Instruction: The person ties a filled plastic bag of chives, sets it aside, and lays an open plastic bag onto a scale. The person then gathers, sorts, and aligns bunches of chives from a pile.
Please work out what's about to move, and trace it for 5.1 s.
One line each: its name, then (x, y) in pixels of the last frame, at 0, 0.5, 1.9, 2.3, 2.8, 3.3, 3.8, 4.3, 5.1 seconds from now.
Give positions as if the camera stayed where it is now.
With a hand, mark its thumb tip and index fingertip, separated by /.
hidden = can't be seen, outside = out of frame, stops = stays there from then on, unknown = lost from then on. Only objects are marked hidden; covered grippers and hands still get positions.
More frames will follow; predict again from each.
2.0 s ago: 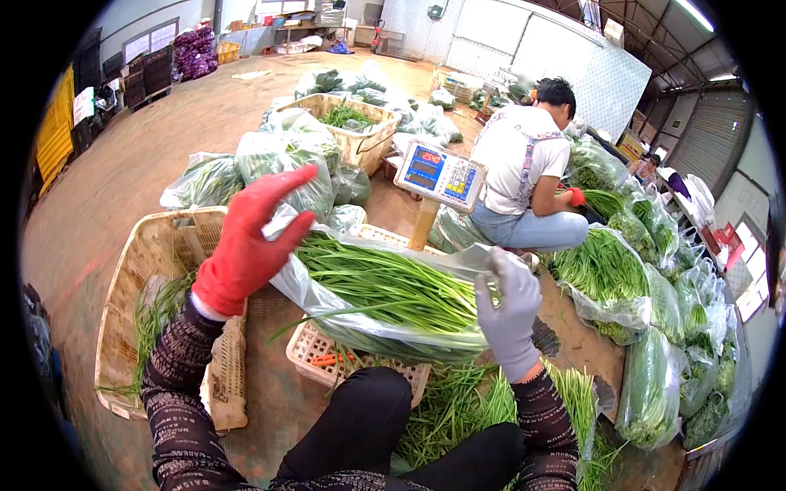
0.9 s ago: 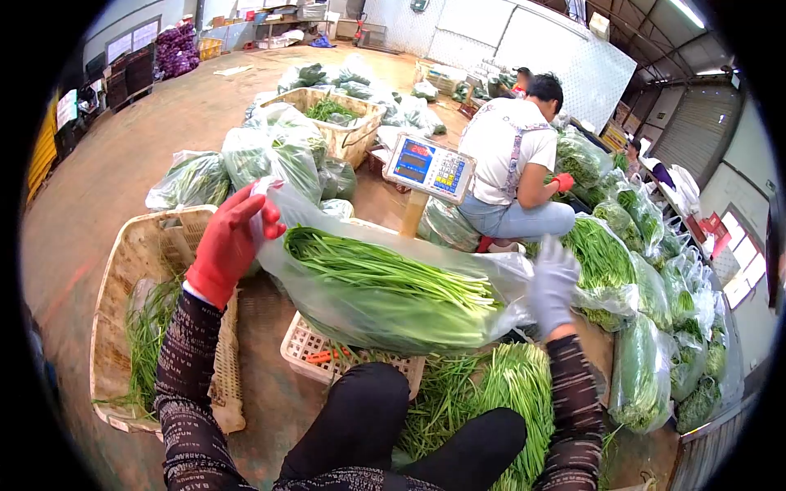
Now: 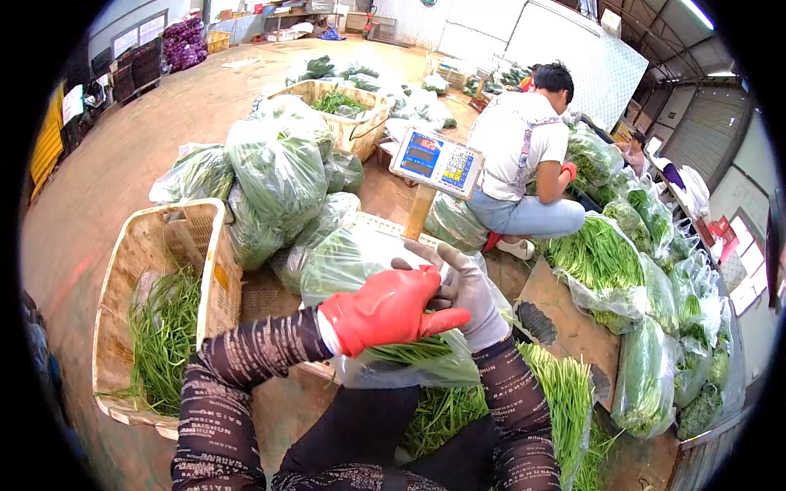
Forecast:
clear plastic bag filled with chives: (383, 301) (399, 299) (397, 301) (383, 289) (397, 298) (399, 302) (402, 303) (399, 303) (304, 204)
left hand: (456, 315)/(437, 288) (423, 310)/(434, 315) (372, 224)/(392, 237) (458, 302)/(469, 260) (426, 298)/(426, 259) (429, 283)/(430, 259) (410, 267)/(396, 237) (304, 310)/(288, 300) (344, 286)/(352, 282)
right hand: (447, 247)/(419, 244) (440, 268)/(419, 268) (456, 295)/(448, 293) (460, 278)/(440, 264) (441, 289)/(438, 270) (442, 291)/(440, 286) (435, 315)/(434, 304) (428, 299)/(434, 282) (293, 253)/(285, 223)

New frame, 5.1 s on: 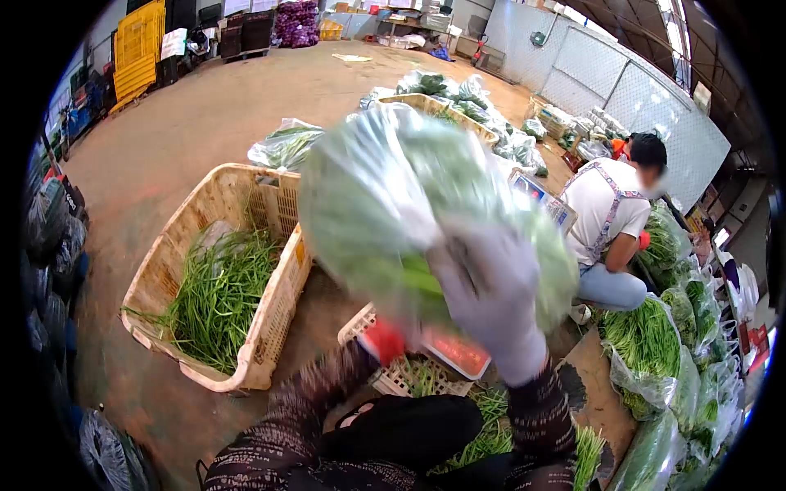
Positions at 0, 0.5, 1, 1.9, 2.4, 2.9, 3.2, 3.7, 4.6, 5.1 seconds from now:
clear plastic bag filled with chives: (427, 215) (332, 167) stops
left hand: (427, 299)/(433, 297) (422, 248)/(426, 251) (389, 266)/(380, 264) (562, 366)/(549, 392) (546, 384)/(537, 397) (546, 391)/(537, 398) (550, 402)/(541, 408) (545, 409)/(542, 411) outside outside
right hand: (441, 258)/(446, 230) (423, 375)/(425, 344) (461, 406)/(462, 385) outside outside outside unknown

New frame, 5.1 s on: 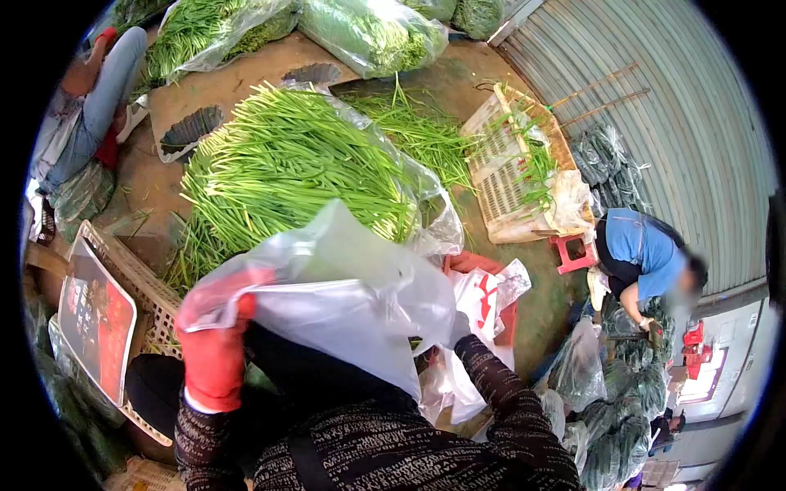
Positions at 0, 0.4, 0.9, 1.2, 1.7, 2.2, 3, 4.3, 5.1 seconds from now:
empty clear plastic bag: (332, 288) (155, 301) (145, 354) (148, 354) (155, 393) (169, 423) (187, 421) (166, 369) (166, 419)
pack of white plastic bags with red print: (476, 331) (470, 343) (469, 328) (471, 331) (419, 362) (419, 362) (419, 362) (419, 362) hidden
left hand: (249, 290)/(253, 278) (78, 415)/(69, 399) (103, 410)/(101, 394) (101, 405)/(102, 386) (141, 458)/(126, 449) (112, 448)/(88, 445) (104, 445)/(93, 435) (168, 425)/(125, 395) (161, 424)/(107, 383)
right hand: (436, 330)/(438, 328) (467, 333)/(463, 309) (451, 336)/(463, 322) (427, 367)/(430, 363) (283, 218)/(271, 207) (242, 235)/(225, 217) (400, 320)/(403, 318) (453, 221)/(451, 211) (166, 357)/(165, 362)

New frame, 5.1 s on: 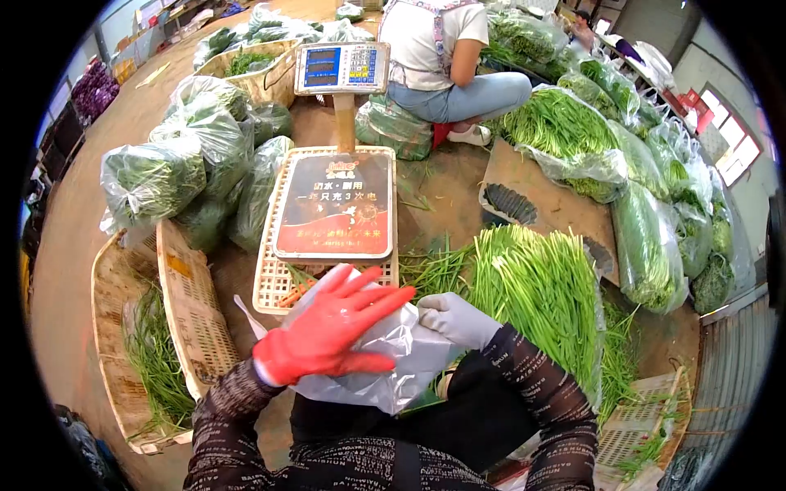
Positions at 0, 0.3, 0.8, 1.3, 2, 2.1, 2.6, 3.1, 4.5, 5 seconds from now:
empty clear plastic bag: (375, 350) (410, 329) (393, 313) (402, 294) (478, 269) (485, 277) (494, 232) (499, 248) (439, 125) (374, 163)
left hand: (389, 356)/(406, 294) (391, 272)/(379, 283) (384, 259)/(382, 275) (398, 189)/(386, 167) (405, 232)/(409, 240) (383, 257)/(385, 252) (355, 208)/(355, 208) (348, 211)/(349, 211) (311, 172)/(330, 148) (278, 128)/(253, 99)
right hand: (421, 327)/(410, 325) (492, 277)/(448, 287) (462, 327)/(448, 282) (464, 265)/(460, 268) (551, 261)/(553, 261) (601, 263)/(598, 265) (608, 245)/(602, 239) (620, 252)/(614, 251) (556, 188)/(549, 175) (466, 120)/(465, 125)

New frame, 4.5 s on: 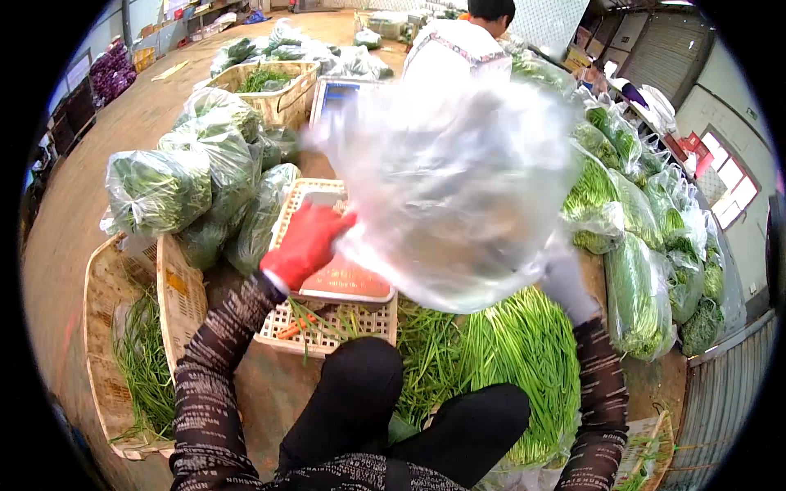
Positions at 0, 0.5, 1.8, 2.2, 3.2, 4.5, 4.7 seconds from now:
empty clear plastic bag: (452, 190) (386, 222) (364, 259) stops
bunch of chives: hidden hidden (513, 332) (491, 337) (511, 337) (609, 307) (551, 319)
left hand: (322, 222)/(344, 202) (291, 167)/(268, 133) (508, 338)/(501, 323) (503, 337)/(509, 329) (520, 352)/(523, 341) (487, 378)/(476, 349) (490, 374)/(492, 381)
right hand: (556, 256)/(550, 243) (479, 189)/(477, 191) (515, 366)/(529, 347) (523, 338)/(531, 332) (512, 325)/(517, 307) (664, 303)/(688, 284) (529, 366)/(534, 354)

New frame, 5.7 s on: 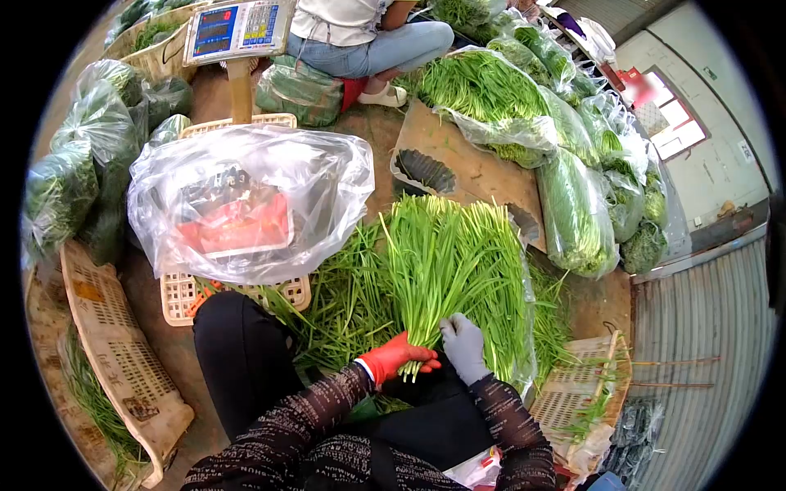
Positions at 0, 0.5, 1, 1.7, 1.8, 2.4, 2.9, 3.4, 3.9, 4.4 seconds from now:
bunch of chives: (430, 292) (428, 290) (424, 286) (417, 283) (418, 280) (436, 288) (422, 290) (420, 285) (415, 279) (405, 280)
left hand: (431, 354)/(434, 341) (433, 356)/(433, 340) (430, 342)/(434, 337) (420, 340)/(421, 335) (415, 334)/(417, 332) (431, 349)/(436, 356) (428, 346)/(436, 340) (433, 343)/(434, 342) (427, 339)/(434, 332) (423, 331)/(430, 324)
right hand: (440, 322)/(449, 326) (431, 330)/(436, 337) (431, 329)/(437, 336) (337, 389)/(334, 378) (353, 366)/(356, 342) (430, 327)/(440, 315) (443, 319)/(442, 314) (442, 321)/(440, 321) (451, 321)/(448, 317) (451, 333)/(443, 327)

